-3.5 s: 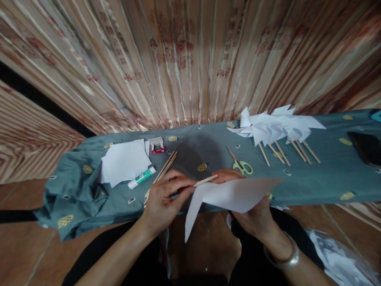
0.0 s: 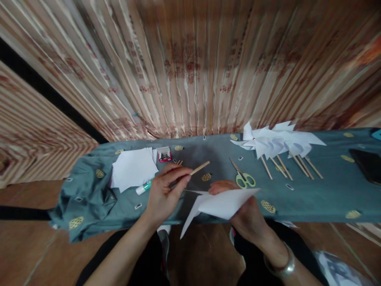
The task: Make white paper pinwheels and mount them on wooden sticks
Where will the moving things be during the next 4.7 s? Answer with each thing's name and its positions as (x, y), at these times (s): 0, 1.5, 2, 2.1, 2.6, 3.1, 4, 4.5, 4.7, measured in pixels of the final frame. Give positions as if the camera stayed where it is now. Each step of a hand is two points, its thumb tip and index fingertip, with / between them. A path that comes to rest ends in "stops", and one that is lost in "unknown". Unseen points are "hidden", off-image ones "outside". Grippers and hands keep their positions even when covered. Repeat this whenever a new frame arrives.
wooden stick: (185, 177) (199, 159) (193, 168) (192, 171) (193, 174) stops
left hand: (191, 178)/(196, 175) (198, 158)/(203, 159) (195, 169)/(197, 172) (194, 173)/(196, 178) (190, 177)/(194, 179) (190, 179)/(192, 185) stops

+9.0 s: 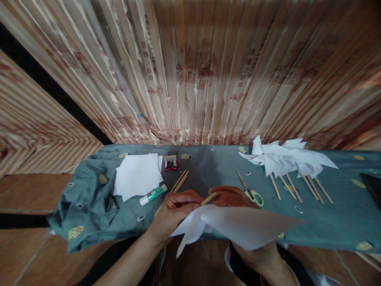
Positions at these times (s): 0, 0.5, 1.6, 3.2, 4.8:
white paper pinwheel: (227, 222) (227, 223) (226, 222) (217, 207) hidden
right hand: (214, 215)/(215, 210) (215, 212)/(213, 210) (212, 217)/(212, 212) (220, 202)/(213, 194) unknown

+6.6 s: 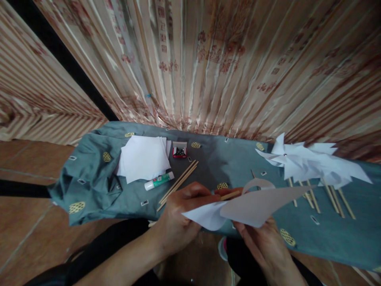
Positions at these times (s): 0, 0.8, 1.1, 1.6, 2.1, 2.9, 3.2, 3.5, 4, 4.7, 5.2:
white paper pinwheel: (239, 208) (248, 220) (217, 196) (214, 185) (217, 181) (228, 175) (225, 176) (223, 175) (223, 182) (220, 176) (220, 172)
wooden stick: (214, 200) (198, 209) hidden hidden hidden (209, 192) (204, 189) (204, 189) (203, 189) (201, 189) (202, 186)
left hand: (216, 209)/(228, 201) (214, 219)/(223, 212) (205, 199)/(214, 202) (202, 193)/(204, 192) (204, 188)/(206, 190) (213, 192)/(211, 198) (206, 191)/(206, 198) (206, 190)/(207, 197) (203, 195)/(199, 208) (201, 192)/(205, 197) (202, 189)/(205, 193)
right hand: (237, 206)/(244, 198) (234, 211)/(230, 202) (221, 197)/(219, 190) (220, 186)/(220, 183) (223, 182)/(220, 180) (235, 176)/(232, 174) (232, 176)/(230, 175) (229, 175)/(227, 173) (230, 180)/(225, 174) (226, 176)/(223, 173) (224, 173)/(223, 173)

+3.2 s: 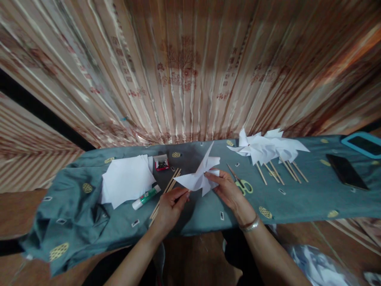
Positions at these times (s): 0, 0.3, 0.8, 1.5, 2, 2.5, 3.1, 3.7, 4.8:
white paper pinwheel: (201, 176) (200, 176) (201, 181) (198, 177) (197, 173) (198, 173) (199, 175) (194, 163) (192, 149)
wooden stick: (188, 192) (188, 193) (186, 193) (185, 193) (185, 190) (187, 191) (187, 191) (185, 183) (186, 182)
left hand: (189, 193)/(191, 200) (189, 193)/(192, 199) (187, 198)/(186, 210) (184, 195)/(189, 199) (185, 193)/(190, 196) (186, 193)/(191, 196) (187, 193)/(191, 197) (186, 186)/(188, 185) (188, 179)/(188, 173)
right hand: (204, 174)/(204, 174) (203, 174)/(203, 173) (204, 178)/(202, 174) (201, 175)/(201, 174) (199, 174)/(201, 173) (201, 174)/(200, 172) (203, 175)/(201, 170) (206, 172)/(204, 169) (182, 201)/(181, 204)

